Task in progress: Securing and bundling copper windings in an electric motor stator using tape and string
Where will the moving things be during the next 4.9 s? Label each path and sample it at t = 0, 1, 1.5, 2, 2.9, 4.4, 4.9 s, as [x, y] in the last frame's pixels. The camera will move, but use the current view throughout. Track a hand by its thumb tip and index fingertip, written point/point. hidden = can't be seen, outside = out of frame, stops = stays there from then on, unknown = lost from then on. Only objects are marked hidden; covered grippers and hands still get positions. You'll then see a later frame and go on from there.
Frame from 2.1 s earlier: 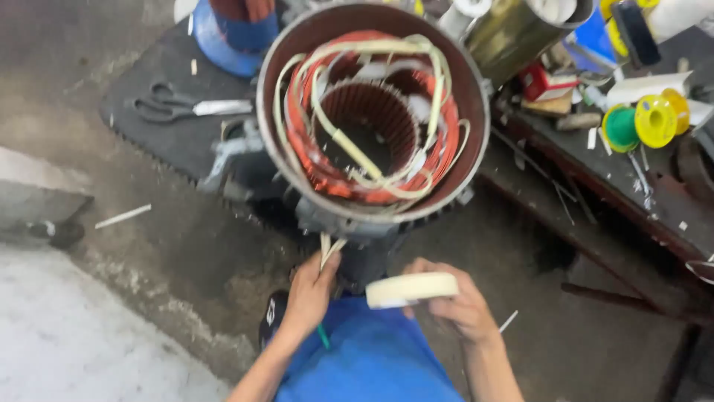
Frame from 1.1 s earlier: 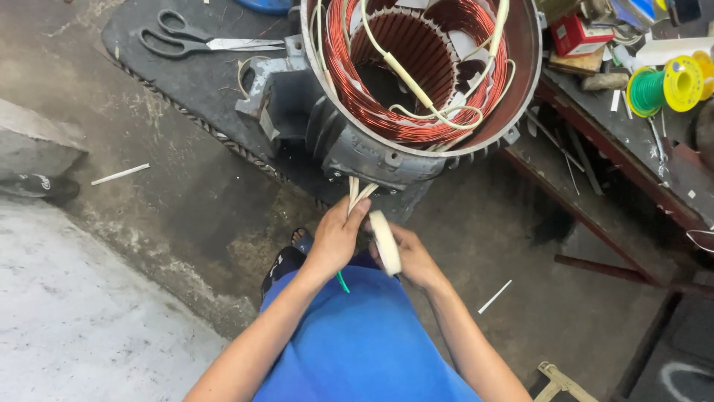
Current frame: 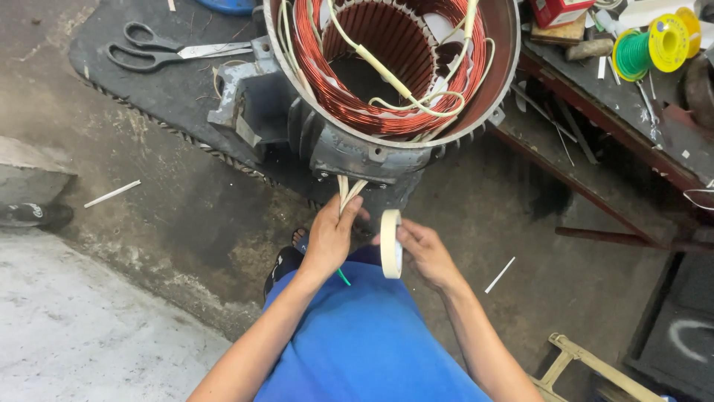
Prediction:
masking tape roll: [390, 243] [369, 252] [362, 266] [364, 264] [367, 262] [365, 256] [367, 252]
right hand: [397, 228]/[384, 219] [378, 289]/[367, 270] [375, 291]/[368, 264] [374, 272]/[374, 258] [380, 269]/[381, 251] [380, 230]/[366, 223] [383, 284]/[384, 238]

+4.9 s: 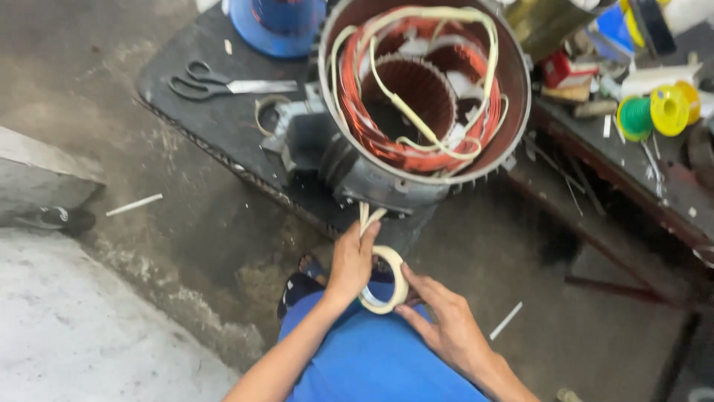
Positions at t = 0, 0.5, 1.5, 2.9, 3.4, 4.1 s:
masking tape roll: [383, 279] [377, 298] [381, 291] [381, 294] [386, 294] [379, 298]
right hand: [396, 312]/[400, 267] [392, 306]/[387, 277] [390, 300]/[387, 252] [395, 311]/[391, 273] [396, 314]/[399, 306] [387, 321]/[396, 287]

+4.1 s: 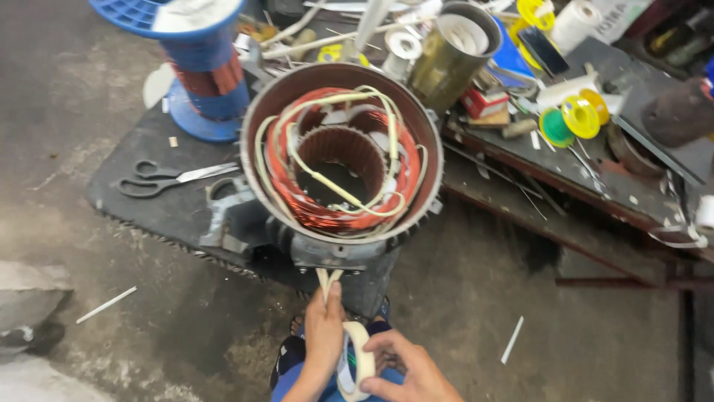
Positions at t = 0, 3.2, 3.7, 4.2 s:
masking tape roll: [356, 361] [401, 119] stops
right hand: [365, 385]/[369, 346] [386, 46]/[382, 47] outside [517, 85]/[498, 93]

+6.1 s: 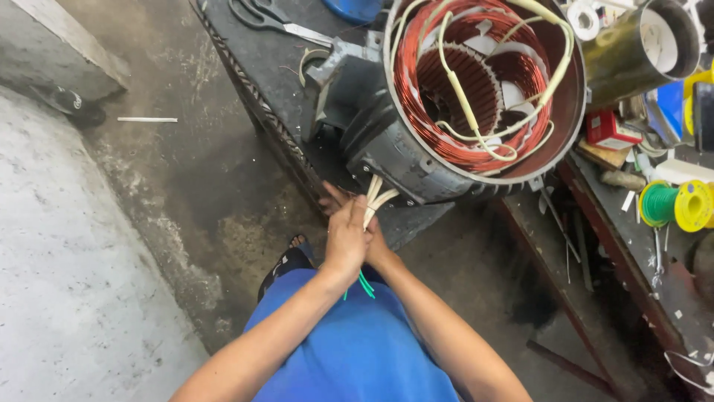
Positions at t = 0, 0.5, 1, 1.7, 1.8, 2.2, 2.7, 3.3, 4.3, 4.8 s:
bundle of green lead wires with cream sleeves: [371, 209] [372, 280] [376, 216] [365, 227] [364, 226] [371, 224] [370, 234] [363, 217] [367, 211] [364, 206]
left hand: [351, 206]/[344, 199] [371, 218]/[379, 236] [364, 201]/[380, 226] [353, 206]/[372, 224] [353, 207]/[373, 220] [358, 204]/[376, 206] [355, 210]/[369, 211] [365, 195]/[373, 207] [379, 212]/[365, 214] [369, 208]/[357, 214]
right hand: [349, 228]/[348, 228] [325, 196]/[336, 188] [400, 246]/[390, 247] [352, 193]/[349, 195] [343, 184]/[340, 186] [372, 231]/[365, 235] [339, 192]/[347, 200] [391, 223]/[383, 218] [373, 214]/[363, 216] [361, 209]/[357, 205]

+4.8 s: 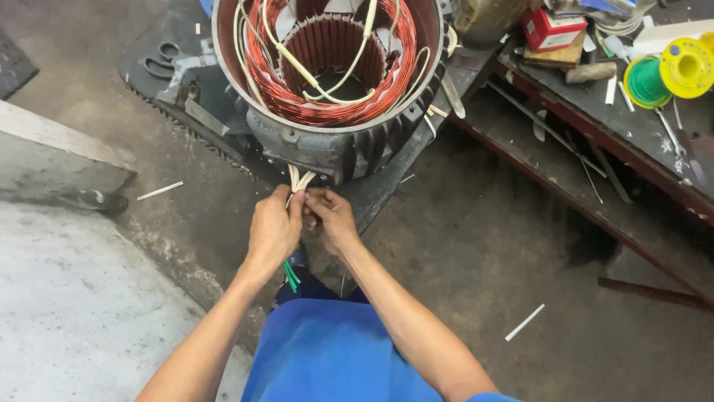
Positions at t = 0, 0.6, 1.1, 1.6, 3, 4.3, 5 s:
bundle of green lead wires with cream sleeves: [296, 192] [291, 209] [286, 206] [288, 206] [281, 204] [282, 201] [283, 198]
thin copper tie wire: [302, 193] [292, 195] [284, 190] [292, 188] [283, 184] [288, 190] [269, 186]
left hand: [299, 192]/[295, 201] [303, 191]/[300, 206] [306, 187]/[304, 202] [303, 191]/[306, 200] [300, 188]/[294, 215] [292, 202]/[288, 222] [290, 202]/[288, 221]
right hand: [306, 196]/[303, 193] [304, 209]/[311, 196] [305, 200]/[308, 195] [314, 203]/[311, 210] [314, 199]/[305, 201] [313, 202]/[309, 210] [303, 206]/[304, 199]

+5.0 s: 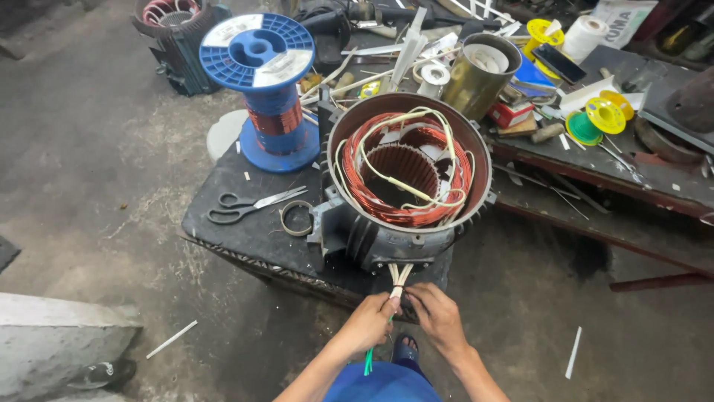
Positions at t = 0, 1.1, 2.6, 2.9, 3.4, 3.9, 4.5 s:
flat metal knife tool: hidden hidden [471, 168] [471, 168] [471, 168] [478, 166] [486, 164]
left hand: [396, 297]/[398, 315] [395, 301]/[401, 312] [478, 179]/[465, 159] [486, 189]/[470, 174] [405, 141]/[393, 137] [359, 149]/[349, 142] [355, 127]/[342, 126]
right hand: [409, 297]/[406, 290] [406, 290]/[402, 291] [434, 116]/[409, 96] [377, 119]/[362, 120] [458, 49]/[441, 51] [455, 173]/[448, 156] [474, 161]/[466, 160]

